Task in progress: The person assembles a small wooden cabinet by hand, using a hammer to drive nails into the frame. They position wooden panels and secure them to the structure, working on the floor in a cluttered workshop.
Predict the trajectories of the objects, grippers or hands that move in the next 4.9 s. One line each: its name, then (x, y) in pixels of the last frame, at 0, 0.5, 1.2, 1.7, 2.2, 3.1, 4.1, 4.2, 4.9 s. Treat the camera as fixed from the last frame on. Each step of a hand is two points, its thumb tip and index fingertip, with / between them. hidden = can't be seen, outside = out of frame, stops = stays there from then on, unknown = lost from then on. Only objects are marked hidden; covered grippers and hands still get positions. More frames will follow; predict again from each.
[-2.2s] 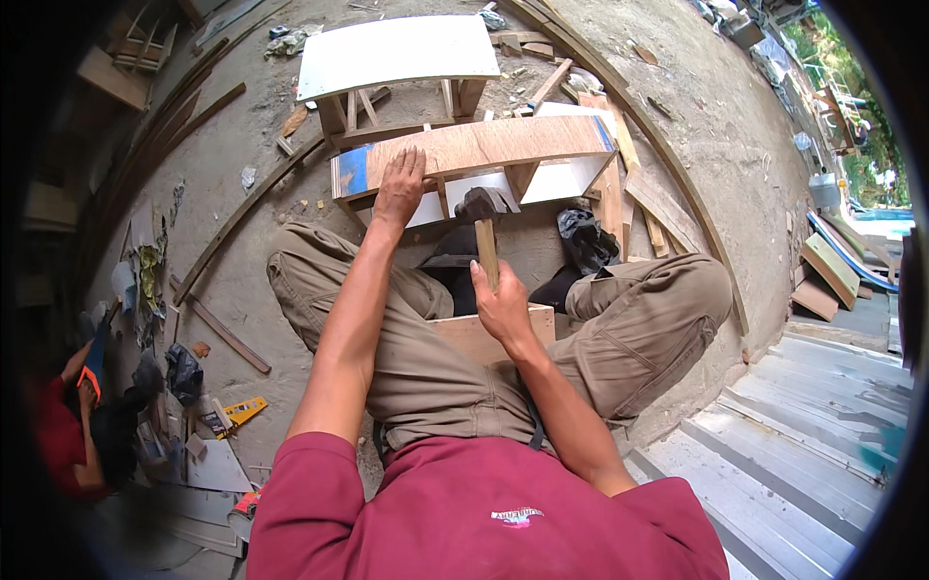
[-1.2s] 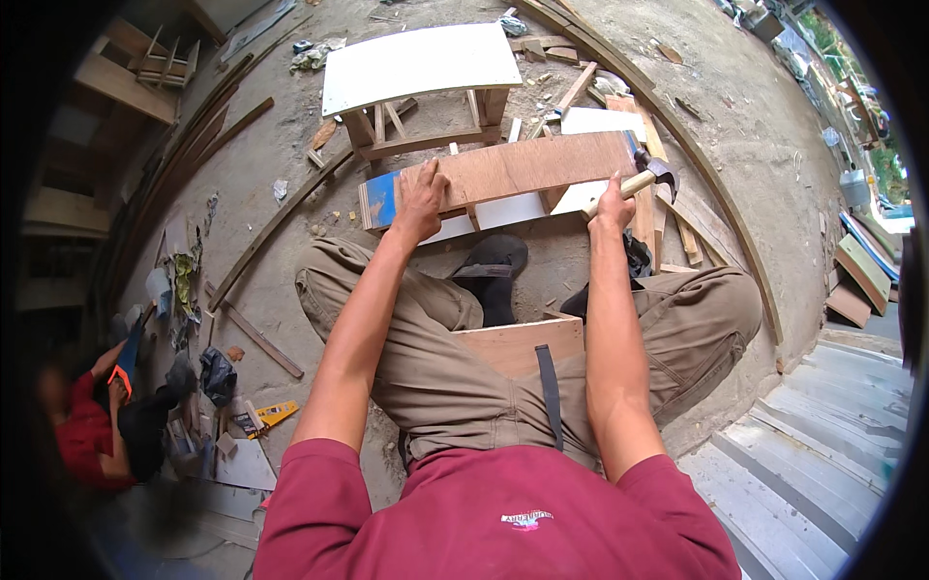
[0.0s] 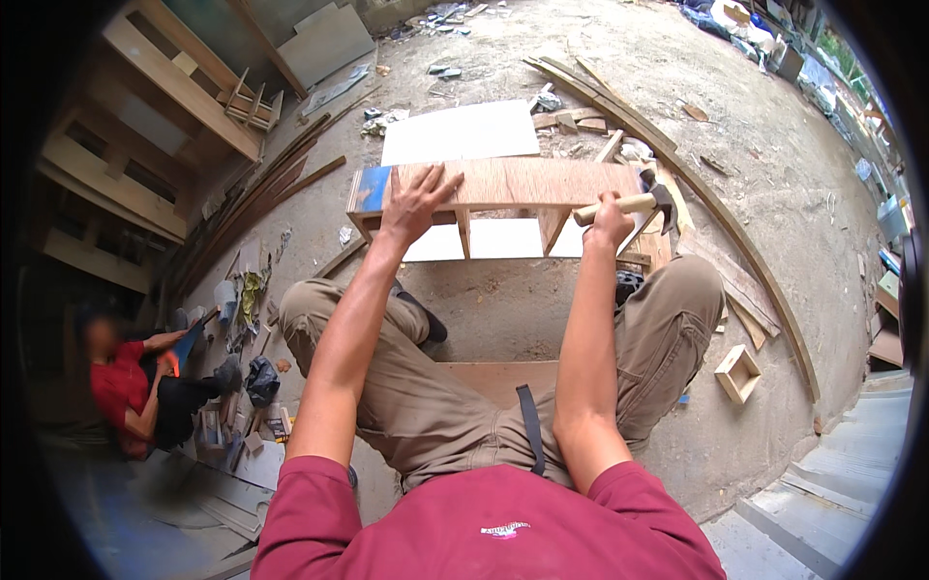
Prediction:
claw hammer with wooden handle: (633, 204) (602, 223) (597, 231) (584, 217) (549, 229) (470, 279) stops
small wooden cabinet frame: (496, 206) (491, 251) (487, 257) (486, 246) (475, 250) stops
left hand: (415, 200)/(460, 177) (432, 268)/(458, 240) (463, 286)/(463, 265) (454, 275)/(456, 267) (455, 278)/(455, 273) (457, 275)/(456, 269) (458, 283)/(459, 268) stops
right hand: (602, 191)/(607, 191) (570, 233)/(577, 226) (567, 240)/(576, 238) (555, 230)/(565, 228) (523, 250)/(532, 254) (469, 300)/(478, 292) (468, 299)/(474, 286) (468, 304)/(474, 291) (471, 305)/(476, 296)

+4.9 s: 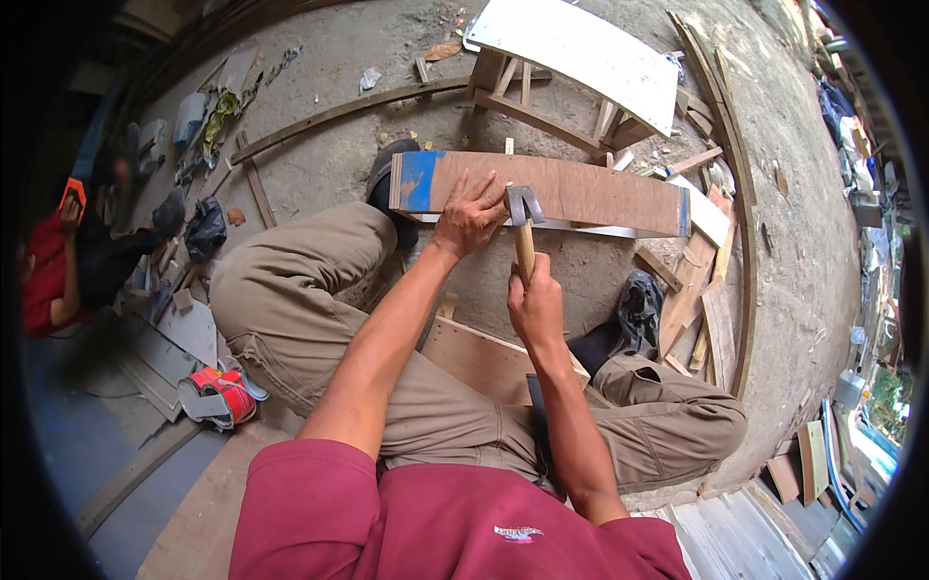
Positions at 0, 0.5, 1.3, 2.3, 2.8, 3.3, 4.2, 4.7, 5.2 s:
claw hammer with wooden handle: (524, 239) (527, 242) (529, 246) (548, 248) (522, 244) (577, 235) (553, 286) (547, 306) (547, 306)
small wooden cabinet frame: (540, 193) (540, 191) (540, 191) (537, 192) (543, 195) (544, 196) (546, 175) stops
left hand: (502, 221)/(515, 198) (498, 222)/(496, 173) (499, 222)/(499, 172) (503, 222)/(498, 172) (484, 215)/(494, 166) (480, 210)/(495, 161) (466, 166)/(494, 120) (470, 165)/(500, 117) (487, 174)/(515, 149)
right hand: (518, 271)/(528, 262) (520, 272)/(530, 263) (520, 270)/(531, 262) (523, 261)/(536, 256) (512, 267)/(524, 263) (549, 252)/(554, 258) (540, 286)/(543, 291) (551, 264)/(579, 256) (590, 193)/(601, 189)

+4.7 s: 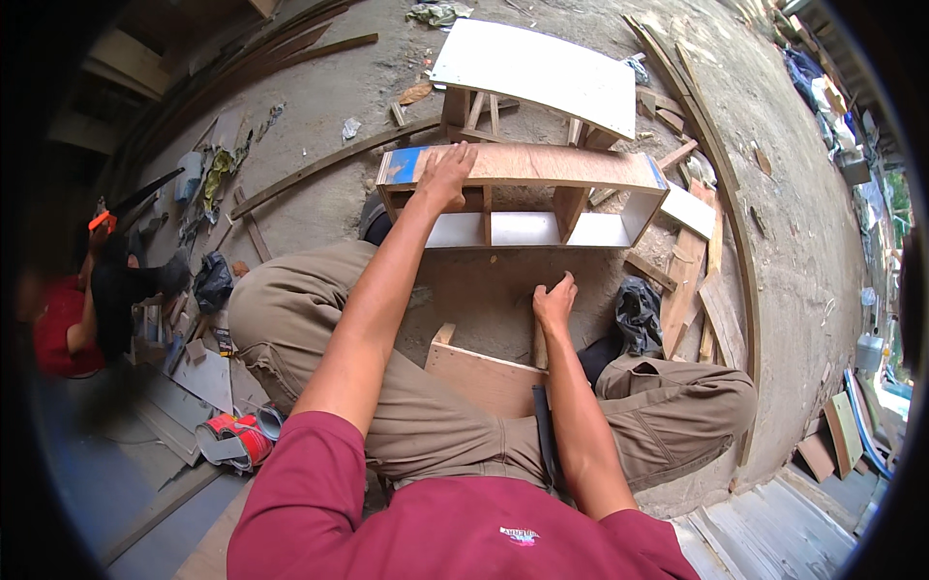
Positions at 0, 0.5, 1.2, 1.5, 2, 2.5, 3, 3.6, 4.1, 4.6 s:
small wooden cabinet frame: (523, 191) (525, 198) (523, 200) (524, 200) (515, 146) (513, 119) (505, 132) (540, 128) (526, 130) (536, 118)
left hand: (452, 197)/(474, 148) (468, 204)/(490, 177) (480, 203)/(491, 178) (472, 205)/(488, 179) (483, 149)/(479, 106) (540, 77)/(546, 66) (560, 98)/(550, 83) (612, 153)/(612, 145) (581, 187)/(579, 175) (560, 118)/(550, 130)
right hand: (542, 283)/(569, 271) (572, 208)/(582, 203) (571, 211)/(578, 214) (571, 211)/(577, 212) (590, 203)/(594, 202) (559, 202)/(549, 198) (534, 217)/(520, 216) (546, 204)/(528, 207) (526, 246)/(539, 262) (654, 134)/(658, 124)

